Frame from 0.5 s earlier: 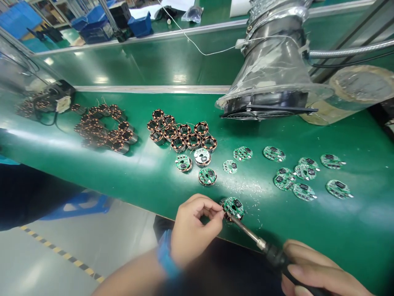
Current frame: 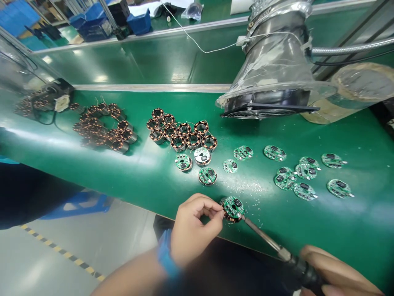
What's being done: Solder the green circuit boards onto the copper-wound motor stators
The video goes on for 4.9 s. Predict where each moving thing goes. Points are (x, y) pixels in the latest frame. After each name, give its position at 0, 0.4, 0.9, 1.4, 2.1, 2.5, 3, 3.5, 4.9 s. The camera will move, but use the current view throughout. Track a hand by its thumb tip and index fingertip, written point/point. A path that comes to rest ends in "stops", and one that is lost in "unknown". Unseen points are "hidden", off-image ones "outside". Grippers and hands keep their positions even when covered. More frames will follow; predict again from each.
soldering iron: hidden hidden (270, 214) (265, 218) (318, 214) (355, 197) (314, 186) (267, 216) hidden
round green circuit board: (233, 206) (233, 206) (242, 212) (237, 210) (190, 180) stops
copper-wound motor stator: (231, 214) (230, 214) (230, 209) (230, 206) (191, 186) stops
round green circuit board: (283, 181) (283, 181) (283, 181) (283, 181) (283, 181) (283, 181) (286, 182) (229, 211) (226, 207)
copper-wound motor stator: (179, 143) (179, 143) (179, 143) (179, 143) (179, 143) (173, 145) (225, 216) (221, 213) (225, 215)
left hand: (220, 214)/(224, 213) (221, 212)/(223, 213) (225, 220)/(233, 207) (230, 215)/(233, 211) (192, 191)/(180, 169) (170, 153)/(171, 149) (217, 222)/(228, 221) (210, 217)/(216, 212) (212, 214)/(217, 219)

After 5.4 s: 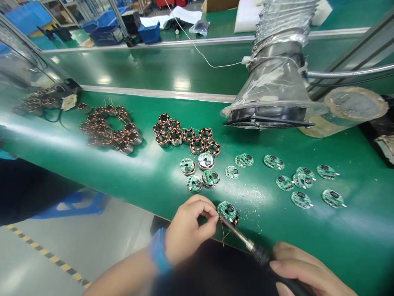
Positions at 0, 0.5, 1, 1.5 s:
soldering iron: hidden (279, 245) (251, 218) (254, 220)
left hand: (212, 220)/(218, 222) (212, 218)/(218, 221) (221, 231)/(222, 228) (217, 217)/(226, 211)

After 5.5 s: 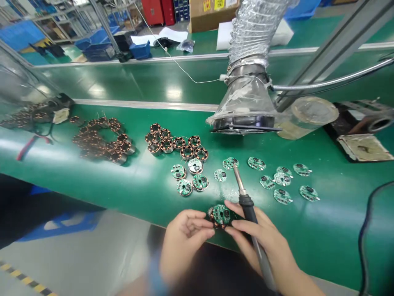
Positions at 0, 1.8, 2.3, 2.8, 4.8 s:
soldering iron: (252, 219) hidden hidden (260, 220) hidden
left hand: (213, 230)/(206, 216) (207, 224)/(210, 229) (206, 220)/(210, 221) (209, 218)/(211, 219) (209, 218)/(211, 221)

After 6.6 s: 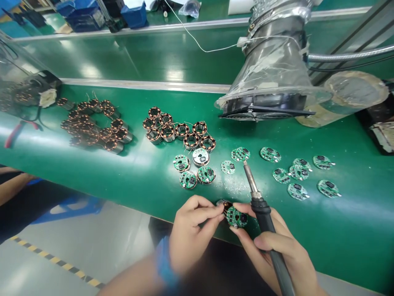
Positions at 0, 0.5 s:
soldering iron: (266, 224) (258, 219)
right hand: (242, 229)/(258, 247) (237, 226)/(247, 235)

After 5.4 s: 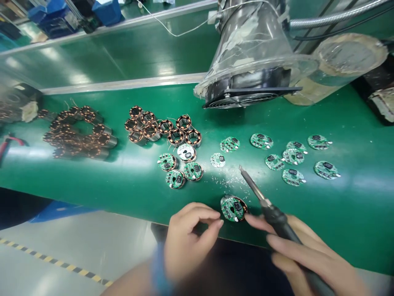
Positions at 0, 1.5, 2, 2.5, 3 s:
soldering iron: (282, 229) (264, 212) (255, 213) (277, 224) (303, 238)
copper-wound motor stator: (236, 211) (226, 208) stops
left hand: (218, 220)/(223, 218) (223, 219)/(228, 222) (218, 217)/(229, 212) (220, 213)/(221, 220) (218, 212)/(223, 215)
right hand: (259, 242)/(253, 235) (244, 220)/(242, 216) (238, 219)/(230, 207) unknown

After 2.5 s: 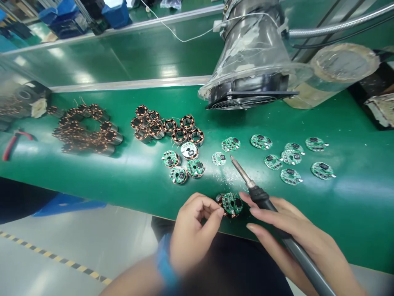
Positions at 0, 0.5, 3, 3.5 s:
soldering iron: (274, 218) (298, 230) (280, 213) (278, 213)
round green circuit board: (231, 203) (231, 203) (231, 203) (239, 205)
copper-wound motor stator: (225, 206) (226, 204) (229, 203) (229, 199)
left hand: (220, 208)/(221, 215) (219, 207)/(223, 210) (220, 204)/(225, 207) (225, 207)/(232, 201)

